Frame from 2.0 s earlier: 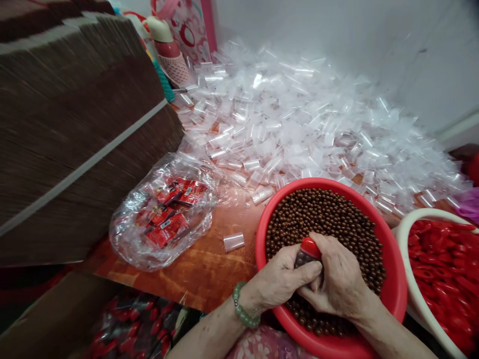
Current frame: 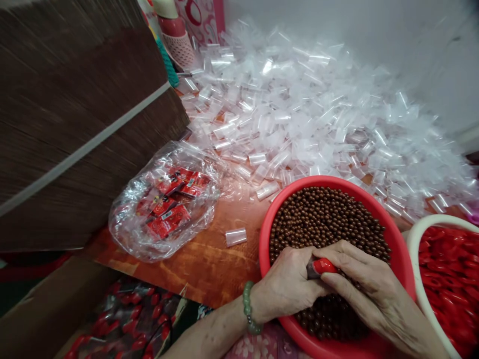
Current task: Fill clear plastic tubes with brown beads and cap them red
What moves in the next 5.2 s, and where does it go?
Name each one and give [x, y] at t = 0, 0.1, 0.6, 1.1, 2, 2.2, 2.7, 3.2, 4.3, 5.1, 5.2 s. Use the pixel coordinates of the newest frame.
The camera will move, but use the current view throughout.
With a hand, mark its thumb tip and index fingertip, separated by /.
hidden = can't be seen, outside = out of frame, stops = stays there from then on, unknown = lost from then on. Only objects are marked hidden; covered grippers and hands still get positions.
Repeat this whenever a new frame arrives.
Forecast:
clear tube of brown beads: [312, 270] [311, 271] [308, 260] [304, 259] hidden hidden hidden hidden hidden hidden hidden
red plastic cap: [324, 266] [322, 267] [315, 253] [307, 251] hidden hidden hidden hidden hidden hidden hidden
clear plastic tube: [236, 236] [236, 236] [236, 236] [236, 236] [236, 236] [236, 236] [228, 230] [315, 256] [314, 248] [320, 254] [321, 252]
handful of brown beads: hidden hidden hidden hidden hidden hidden hidden [366, 244] [346, 232] [343, 233] [346, 231]
left hand: [339, 287]/[334, 288] [335, 287]/[329, 288] [348, 283]/[337, 282] [343, 282]/[331, 288] [136, 312]/[124, 296] [225, 262]/[230, 242] [227, 237]/[233, 227] [317, 266]/[325, 250] [310, 256]/[317, 256] [324, 263]/[326, 265] [324, 262]/[329, 261]
right hand: [326, 274]/[313, 272] [328, 274]/[310, 267] [309, 284]/[311, 235] [304, 275]/[305, 237] [302, 268]/[296, 247] [301, 258]/[296, 239] [288, 262]/[291, 268] [366, 216]/[347, 223] [344, 209]/[332, 219] [351, 216]/[336, 223] [353, 216]/[335, 222]

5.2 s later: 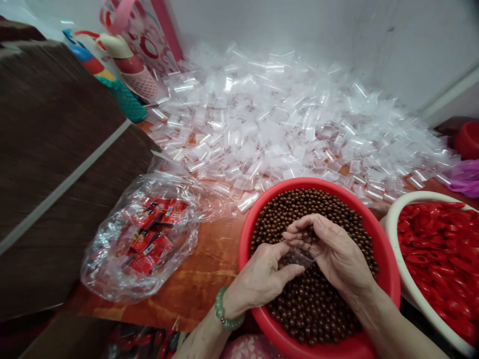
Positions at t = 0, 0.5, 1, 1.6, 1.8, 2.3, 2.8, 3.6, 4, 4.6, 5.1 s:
clear plastic tube: [298, 258] [295, 255] [290, 248] [288, 249] [289, 248] [281, 242] [287, 245] [291, 265] [284, 266] [283, 258] [279, 257]
red plastic cap: hidden hidden hidden hidden hidden hidden hidden [331, 252] [306, 270] [309, 260] [303, 260]
left hand: [302, 268]/[308, 265] [302, 265]/[308, 257] [297, 257]/[299, 255] [303, 260]/[300, 252] [301, 261]/[302, 249] [293, 248]/[290, 242] [299, 249]/[292, 243] [309, 269]/[303, 260] [300, 268]/[298, 262] [297, 263]/[298, 256] [297, 262]/[294, 253]
right hand: [311, 220]/[299, 228] [322, 218]/[306, 225] [304, 250]/[297, 243] [301, 268]/[287, 234] [296, 259]/[280, 239] [415, 259]/[399, 238] [420, 259]/[413, 259] [346, 268]/[338, 254] [305, 278]/[286, 250] [307, 268]/[302, 253] [310, 265]/[298, 247]

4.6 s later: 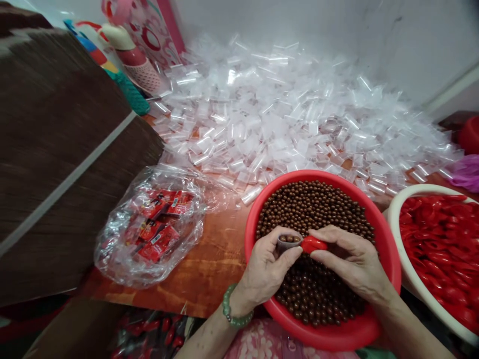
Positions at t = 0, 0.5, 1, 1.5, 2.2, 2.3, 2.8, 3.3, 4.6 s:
red plastic cap: [313, 245] [307, 246] [302, 243] [319, 232] [295, 237] [296, 239] [289, 233] [289, 230] [283, 226]
left hand: [302, 248]/[302, 242] [302, 248]/[298, 240] [300, 247]/[296, 239] [303, 249]/[300, 243] [305, 254]/[305, 254] [306, 255]/[306, 255] [310, 253]/[310, 253] [304, 246]/[302, 251] [269, 214]/[295, 251]
right hand: [312, 253]/[306, 239] [314, 251]/[303, 234] [308, 255]/[298, 239] [320, 240]/[315, 225] [304, 245]/[294, 237] [300, 254]/[291, 236] [288, 260]/[288, 221] [289, 256]/[285, 219] [277, 258]/[283, 217]

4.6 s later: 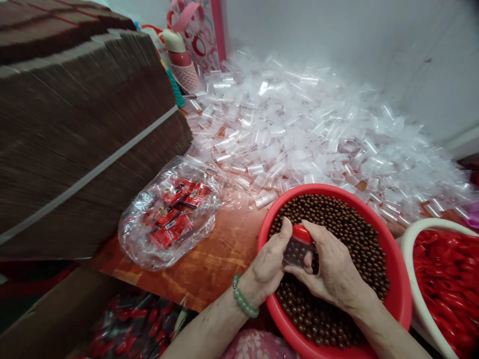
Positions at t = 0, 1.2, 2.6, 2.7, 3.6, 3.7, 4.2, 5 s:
clear plastic tube: [266, 198] [266, 198] [294, 261] [297, 260] [303, 274] [291, 264] [300, 248] [303, 241]
clear plastic tube: hidden hidden [303, 264] [305, 263] [312, 281] [330, 273] [330, 265] [319, 263]
right hand: [290, 264]/[302, 225] [306, 262]/[298, 249] [304, 270]/[297, 255] [307, 269]/[299, 255] [318, 287]/[311, 273] [327, 280]/[319, 264] [342, 267]/[330, 264] [326, 276]/[313, 252]

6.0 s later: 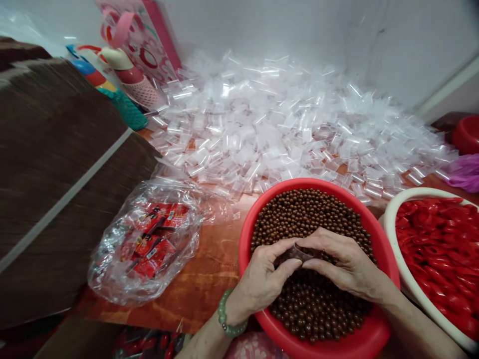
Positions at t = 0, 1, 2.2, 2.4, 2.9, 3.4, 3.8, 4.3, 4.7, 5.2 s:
clear plastic tube: [289, 257] [293, 253] [299, 270] [312, 268] [317, 272] [300, 255] [290, 261] [293, 271] [288, 269] [298, 273]
clear plastic tube: [308, 255] hidden [305, 246] stops
red plastic cap: hidden hidden hidden hidden hidden [336, 261] [317, 270] [321, 278] [315, 274] [325, 247]
left hand: [301, 261]/[310, 240] [304, 269]/[313, 252] [306, 283]/[312, 278] [319, 279]/[321, 274] [324, 280]/[321, 271] [320, 263]/[311, 258] [311, 266]/[306, 260] [317, 278]/[318, 272] [315, 276]/[314, 269] [319, 284]/[317, 280]
right hand: [308, 263]/[296, 247] [303, 271]/[311, 252] [453, 261]/[449, 260] [447, 264]/[442, 264] [427, 265]/[426, 266] [346, 270]/[335, 263] [322, 279]/[313, 271] [319, 282]/[317, 282] [314, 288]/[310, 276] [326, 255]/[317, 242]

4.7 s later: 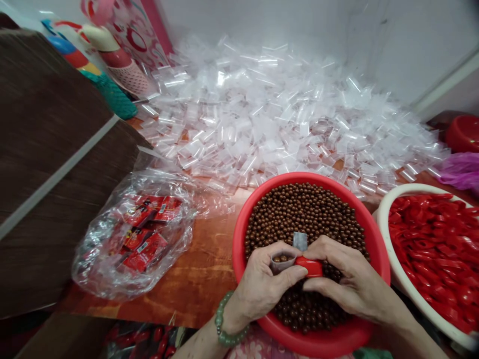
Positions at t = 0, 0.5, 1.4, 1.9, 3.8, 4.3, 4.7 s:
clear plastic tube: [282, 262] [293, 266] [287, 270] [280, 259] hidden hidden hidden
clear plastic tube: [300, 241] [300, 241] [300, 241] hidden [301, 251] [296, 261] [291, 271]
red plastic cap: [309, 267] [320, 240] [288, 257] [282, 248] hidden hidden hidden
left hand: [309, 269]/[308, 262] [312, 277]/[311, 273] [310, 278]/[300, 290] [304, 268]/[301, 280] [194, 328]/[202, 299] [268, 282]/[276, 278] [285, 296]/[284, 253]
right hand: [308, 281]/[304, 269] [321, 248]/[312, 235] [289, 290]/[284, 255] [281, 277]/[280, 242] [306, 256]/[292, 240] [296, 280]/[289, 266] [301, 299]/[284, 267]

